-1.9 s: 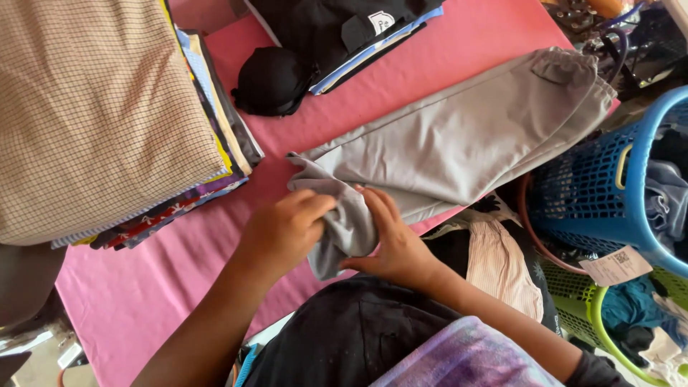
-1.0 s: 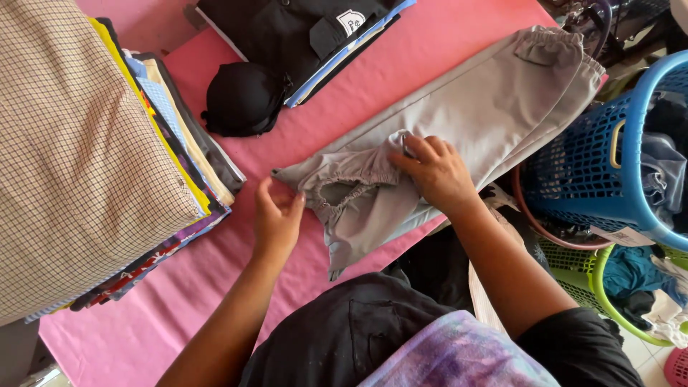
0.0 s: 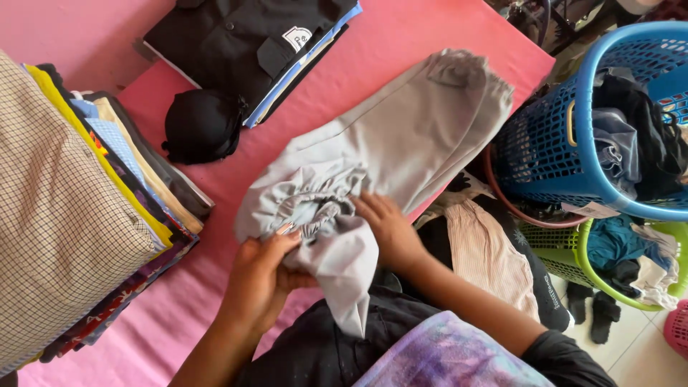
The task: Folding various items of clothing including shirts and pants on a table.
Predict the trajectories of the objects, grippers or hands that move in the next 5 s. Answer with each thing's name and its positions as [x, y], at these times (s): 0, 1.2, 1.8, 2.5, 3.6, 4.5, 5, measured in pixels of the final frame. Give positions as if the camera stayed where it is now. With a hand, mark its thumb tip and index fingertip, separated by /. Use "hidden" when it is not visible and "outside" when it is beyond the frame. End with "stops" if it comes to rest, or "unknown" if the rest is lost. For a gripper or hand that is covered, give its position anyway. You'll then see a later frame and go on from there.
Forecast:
gray elastic-waist pants: [365, 167] [381, 162] [371, 159] [365, 159] [371, 171] outside [228, 20]
left hand: [291, 233]/[307, 221] [377, 222]/[372, 177] [388, 235]/[369, 175] [380, 227]/[382, 200] [330, 211]/[322, 210] [181, 49]/[152, 46] [191, 65]/[148, 64]
right hand: [359, 245]/[352, 197] [417, 191]/[424, 180] [395, 146]/[389, 121] [390, 141]/[385, 116] [411, 139]/[432, 125] outside outside

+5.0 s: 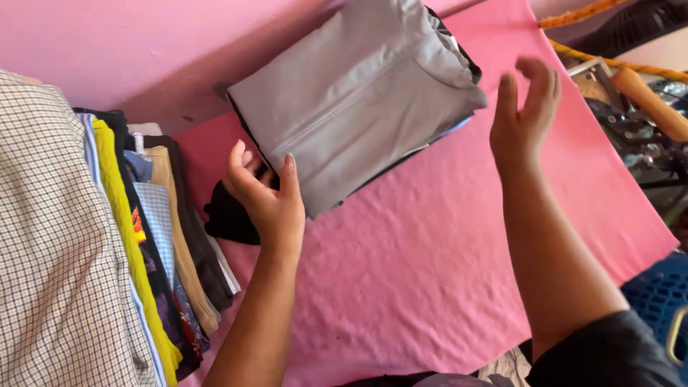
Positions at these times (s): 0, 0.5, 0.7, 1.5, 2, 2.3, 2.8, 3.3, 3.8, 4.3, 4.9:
pink and white striped pants: outside outside outside outside outside outside outside outside [384, 378] [445, 362] [459, 341]
left hand: [289, 161]/[240, 144] [428, 324]/[436, 293] outside/[483, 384] [488, 365]/[481, 333] [486, 384]/[476, 346] outside outside outside/[268, 368] outside/[243, 386] outside outside/[455, 353]
right hand: [505, 77]/[519, 64] [492, 304]/[510, 280] [478, 377]/[497, 352] outside outside outside outside outside [525, 343]/[553, 329] [472, 358]/[472, 327] [513, 325]/[549, 300]

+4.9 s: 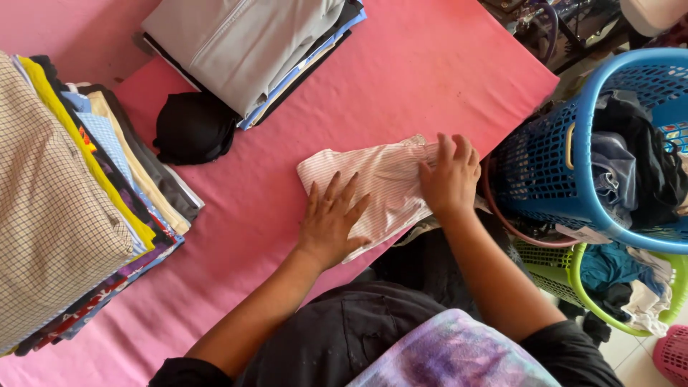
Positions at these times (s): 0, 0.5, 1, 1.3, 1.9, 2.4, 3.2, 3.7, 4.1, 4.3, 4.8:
pink and white striped pants: [376, 188] [373, 198] [370, 196] [368, 192] outside stops
black sleeveless printed shirt: [425, 269] [425, 269] [425, 269] [425, 269] [425, 269] [425, 269] [425, 269] [425, 269] [425, 307] [426, 309] [412, 314]
left hand: [367, 242]/[370, 193] [359, 245]/[361, 204] [337, 221]/[313, 202] [322, 213]/[321, 190] [174, 65]/[148, 69] [339, 180]/[344, 158] [414, 259]/[417, 236] [416, 257]/[407, 243] [412, 251]/[402, 244] [409, 266]/[401, 258] [368, 292]/[358, 291]
right hand: [417, 165]/[436, 134] [435, 175]/[445, 148] [429, 185]/[444, 189] [428, 167]/[421, 159] outside [380, 159]/[383, 133] [513, 358]/[537, 351] [545, 370]/[550, 372] [538, 378]/[534, 383] [539, 382]/outside outside

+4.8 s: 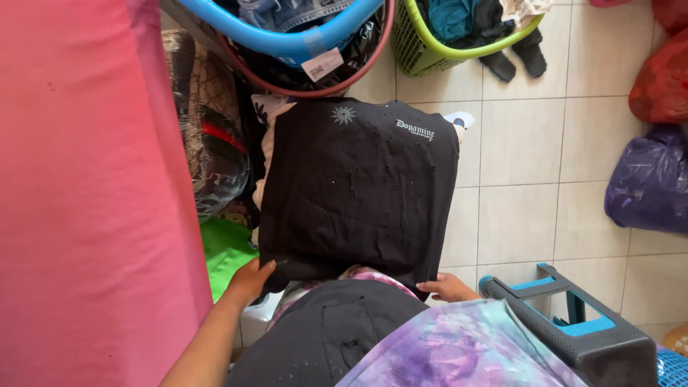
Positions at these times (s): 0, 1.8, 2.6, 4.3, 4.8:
black sleeveless printed shirt: [355, 193] outside outside outside hidden
left hand: [274, 263]/[272, 263] outside outside unknown

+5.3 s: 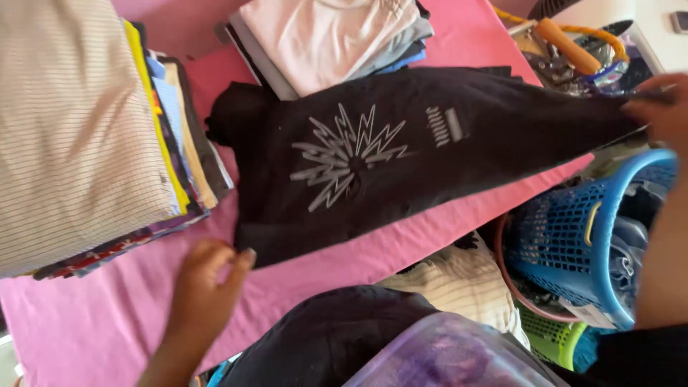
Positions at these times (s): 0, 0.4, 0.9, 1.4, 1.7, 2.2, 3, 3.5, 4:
black sleeveless printed shirt: [398, 151] [399, 163] [404, 158] [408, 153] [405, 154] [402, 161] [386, 156] [403, 176] [408, 178]
left hand: [249, 257]/[236, 264] [274, 273]/[261, 285] [285, 279]/[270, 281] [333, 262]/[339, 228] [334, 258]/[339, 225] [270, 179]/[262, 162] [239, 163]/[247, 143] [257, 200]/[253, 192] [297, 181]/[300, 162]
right hand: [624, 125]/[631, 110] [571, 179]/[560, 173] [536, 160]/[536, 157] [417, 211]/[421, 181] [512, 156]/[529, 134] [518, 121]/[533, 109] [496, 88]/[497, 76] [553, 133]/[550, 133] [546, 153]/[541, 148]

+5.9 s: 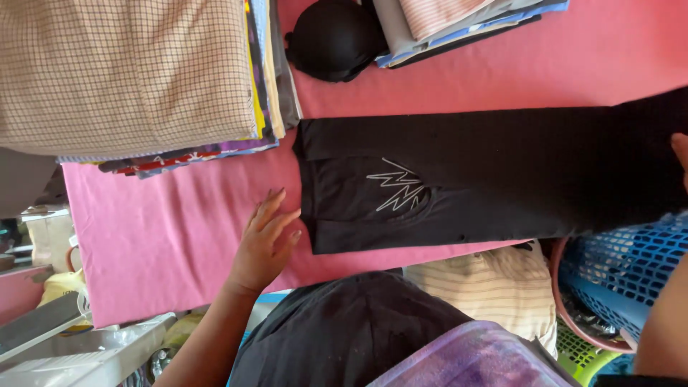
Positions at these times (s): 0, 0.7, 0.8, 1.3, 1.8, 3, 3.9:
black sleeveless printed shirt: hidden [383, 173] [382, 174] [391, 179] [384, 190] [386, 190] [490, 175]
left hand: [298, 234]/[299, 211] [325, 171]/[333, 158] [323, 178]/[326, 153] [360, 194]/[360, 148] [356, 235]/[348, 166] [325, 222]/[309, 174] [325, 218]/[311, 172]

